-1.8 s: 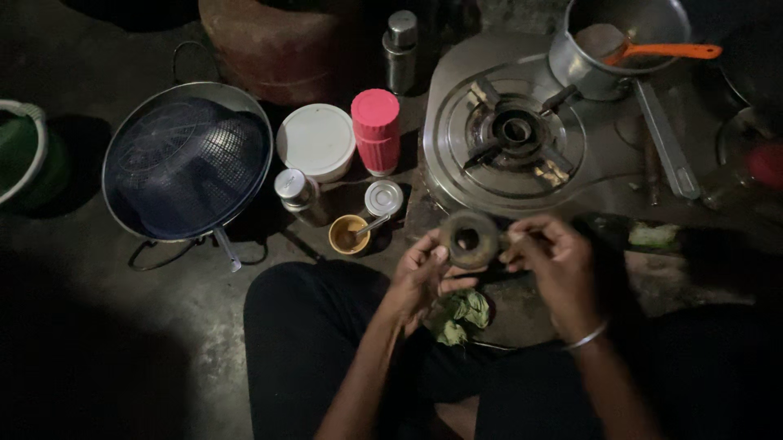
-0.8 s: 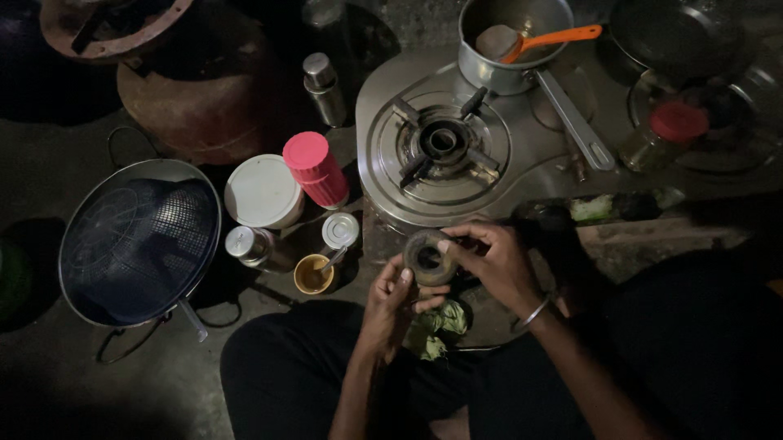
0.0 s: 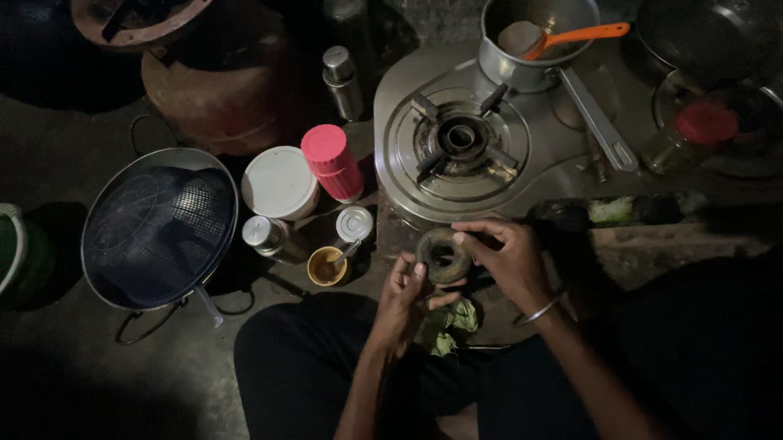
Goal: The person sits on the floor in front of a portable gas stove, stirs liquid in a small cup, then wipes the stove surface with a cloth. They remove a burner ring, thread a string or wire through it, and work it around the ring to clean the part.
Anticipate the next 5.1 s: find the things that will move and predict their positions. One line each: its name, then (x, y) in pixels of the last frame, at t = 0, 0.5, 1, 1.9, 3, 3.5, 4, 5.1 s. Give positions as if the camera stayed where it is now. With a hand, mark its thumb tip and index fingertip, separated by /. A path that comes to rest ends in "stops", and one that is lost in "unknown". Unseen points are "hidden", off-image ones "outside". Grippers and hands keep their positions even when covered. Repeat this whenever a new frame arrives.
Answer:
right hand: (457, 237)/(456, 227) (493, 216)/(494, 206) (483, 217)/(486, 208) (481, 221)/(483, 212) (468, 234)/(469, 227) (464, 236)/(464, 231) (468, 234)/(468, 229) (465, 229)/(466, 225)

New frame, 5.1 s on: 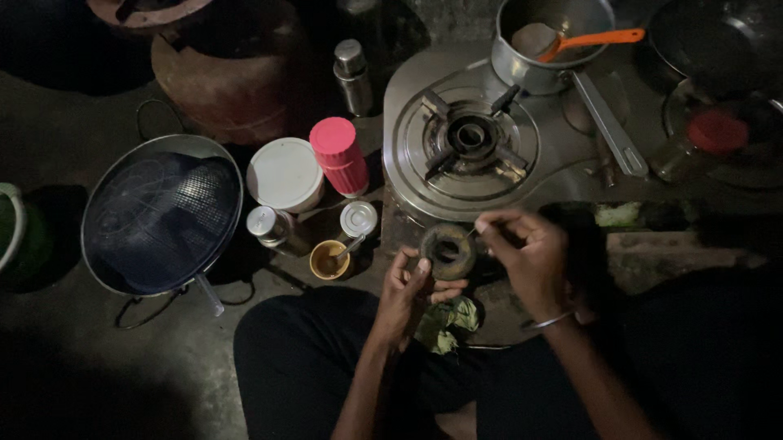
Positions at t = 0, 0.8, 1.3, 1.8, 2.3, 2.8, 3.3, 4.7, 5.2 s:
left hand: (426, 257)/(428, 256) (429, 257)/(428, 254) (432, 255)/(430, 253) (432, 256)/(432, 253) (434, 260)/(432, 253) (432, 274)/(431, 270) (434, 269)/(415, 241) (431, 262)/(437, 246) (431, 261)/(436, 245)
right hand: (481, 226)/(482, 222) (481, 228)/(481, 222) (482, 227)/(483, 223) (486, 228)/(486, 220) (533, 202)/(538, 197) (478, 238)/(468, 246) (477, 241)/(473, 237) (478, 230)/(481, 220) (476, 229)/(478, 219)

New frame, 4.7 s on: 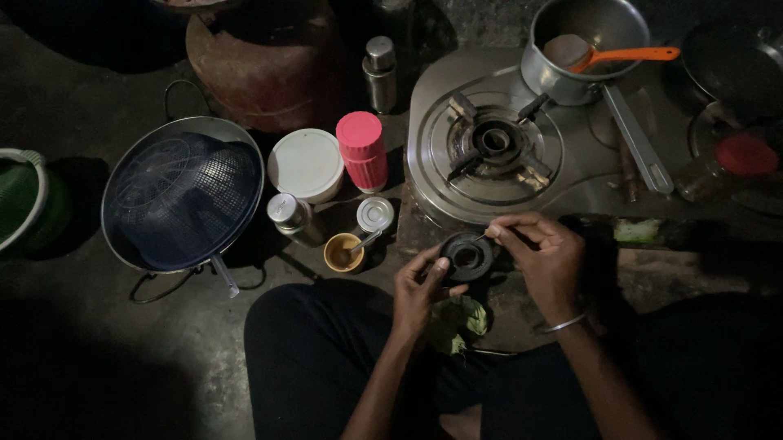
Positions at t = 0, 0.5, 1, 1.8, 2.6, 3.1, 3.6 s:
thin metal wire pin: (481, 237) (482, 239) (486, 240) (490, 238) (483, 242) (497, 231) (501, 233)
right hand: (497, 230)/(500, 220) (495, 229)/(497, 220) (498, 229)/(499, 219) (502, 227)/(503, 222) (496, 230)/(493, 228) (511, 221)/(510, 220) (517, 223)/(515, 221)

